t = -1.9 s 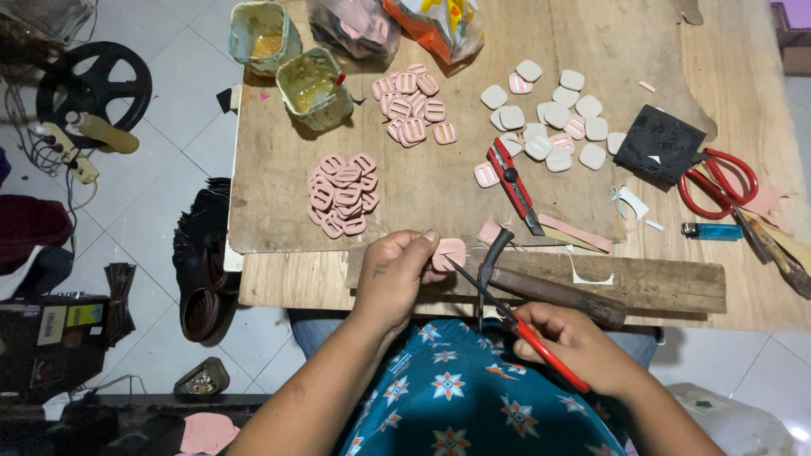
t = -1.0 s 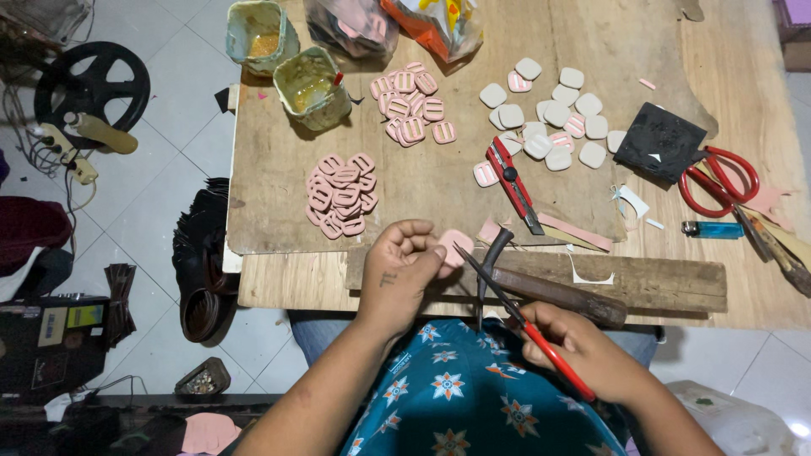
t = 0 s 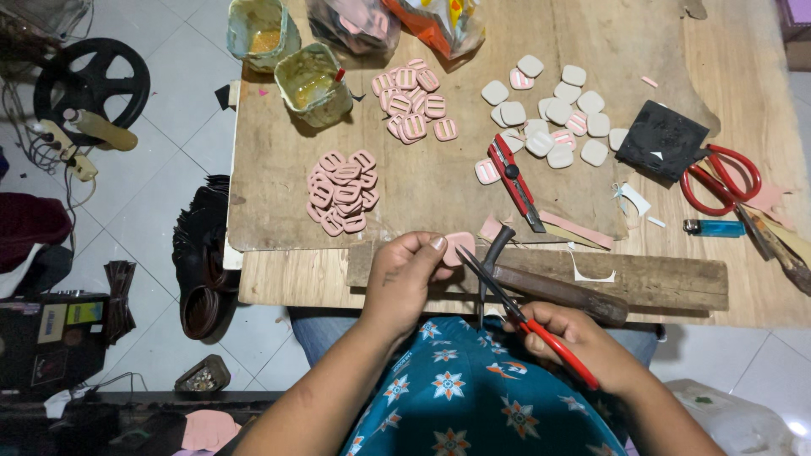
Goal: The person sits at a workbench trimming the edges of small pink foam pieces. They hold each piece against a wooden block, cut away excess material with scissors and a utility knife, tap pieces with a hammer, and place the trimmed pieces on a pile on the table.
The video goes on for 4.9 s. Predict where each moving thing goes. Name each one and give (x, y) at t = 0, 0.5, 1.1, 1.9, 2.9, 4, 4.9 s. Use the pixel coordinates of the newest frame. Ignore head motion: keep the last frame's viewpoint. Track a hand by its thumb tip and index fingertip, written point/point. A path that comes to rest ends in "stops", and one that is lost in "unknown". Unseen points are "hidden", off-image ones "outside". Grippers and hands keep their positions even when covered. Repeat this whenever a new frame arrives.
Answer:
small pink foam piece: (457, 248) (455, 250) (458, 240) (457, 240) (453, 242) (451, 247) (437, 242)
red-handled scissors with dark blades: (522, 319) (519, 320) (525, 317) (519, 314) (522, 320) (516, 320) (567, 257)
left hand: (440, 241)/(452, 251) (438, 239)/(452, 251) (440, 238)/(451, 245) (437, 240)/(448, 247) (430, 233)/(443, 240) (432, 234)/(446, 247) (425, 238)/(427, 241)
right hand: (523, 340)/(511, 333) (520, 341)/(517, 342) (528, 344)/(517, 335) (519, 334)/(522, 341) (524, 344)/(510, 332) (514, 344)/(516, 338) (570, 289)/(594, 261)

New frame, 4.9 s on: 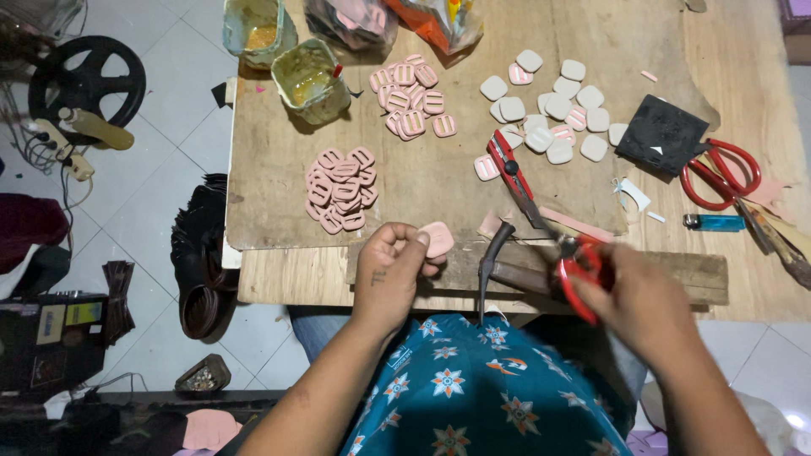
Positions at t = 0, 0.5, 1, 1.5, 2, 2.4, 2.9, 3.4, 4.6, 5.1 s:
small pink foam piece: (436, 239) (438, 253) (439, 240) (467, 250) (481, 277) (480, 275) (494, 271) (478, 266) (457, 254) (455, 256)
red-handled scissors with dark blades: (566, 253) (585, 225) stops
hammer with wooden handle: (531, 282) (531, 282) (516, 279) (522, 319) (538, 325) (530, 328) (563, 292) (543, 325) (536, 278) (516, 259)
left hand: (424, 235)/(426, 238) (430, 254)/(432, 239) (423, 244)/(425, 235) (459, 258)/(463, 249) (465, 273)/(475, 267) (467, 273)/(472, 263) (494, 288)/(490, 283) (468, 273)/(471, 262) (460, 283)/(465, 270) (453, 279)/(455, 268)
right hand: (569, 285)/(594, 257) (588, 245)/(603, 230) (523, 304)/(539, 275) (508, 322)/(510, 298) (497, 324)/(514, 308) (494, 322)/(512, 309) (513, 286)/(523, 272) (500, 320)/(516, 304) (534, 297)/(549, 281) (499, 278)/(500, 262)

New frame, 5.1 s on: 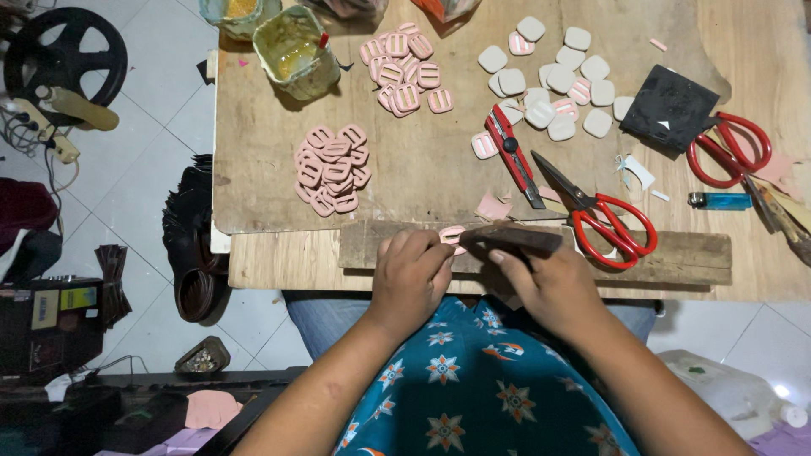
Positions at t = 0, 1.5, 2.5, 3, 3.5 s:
small pink foam piece: (452, 238) (449, 252) (465, 240) (462, 234) (476, 249)
hammer with wooden handle: (514, 241) (497, 255) (570, 240) (535, 293) (530, 293)
left hand: (450, 261)/(452, 251) (457, 266)/(453, 237) (456, 261)/(458, 242) (454, 243)/(453, 225) (466, 256)/(474, 244)
right hand: (497, 260)/(498, 243) (482, 270)/(475, 240) (559, 276)/(572, 236) (508, 297)/(513, 253) (500, 296)/(499, 261)

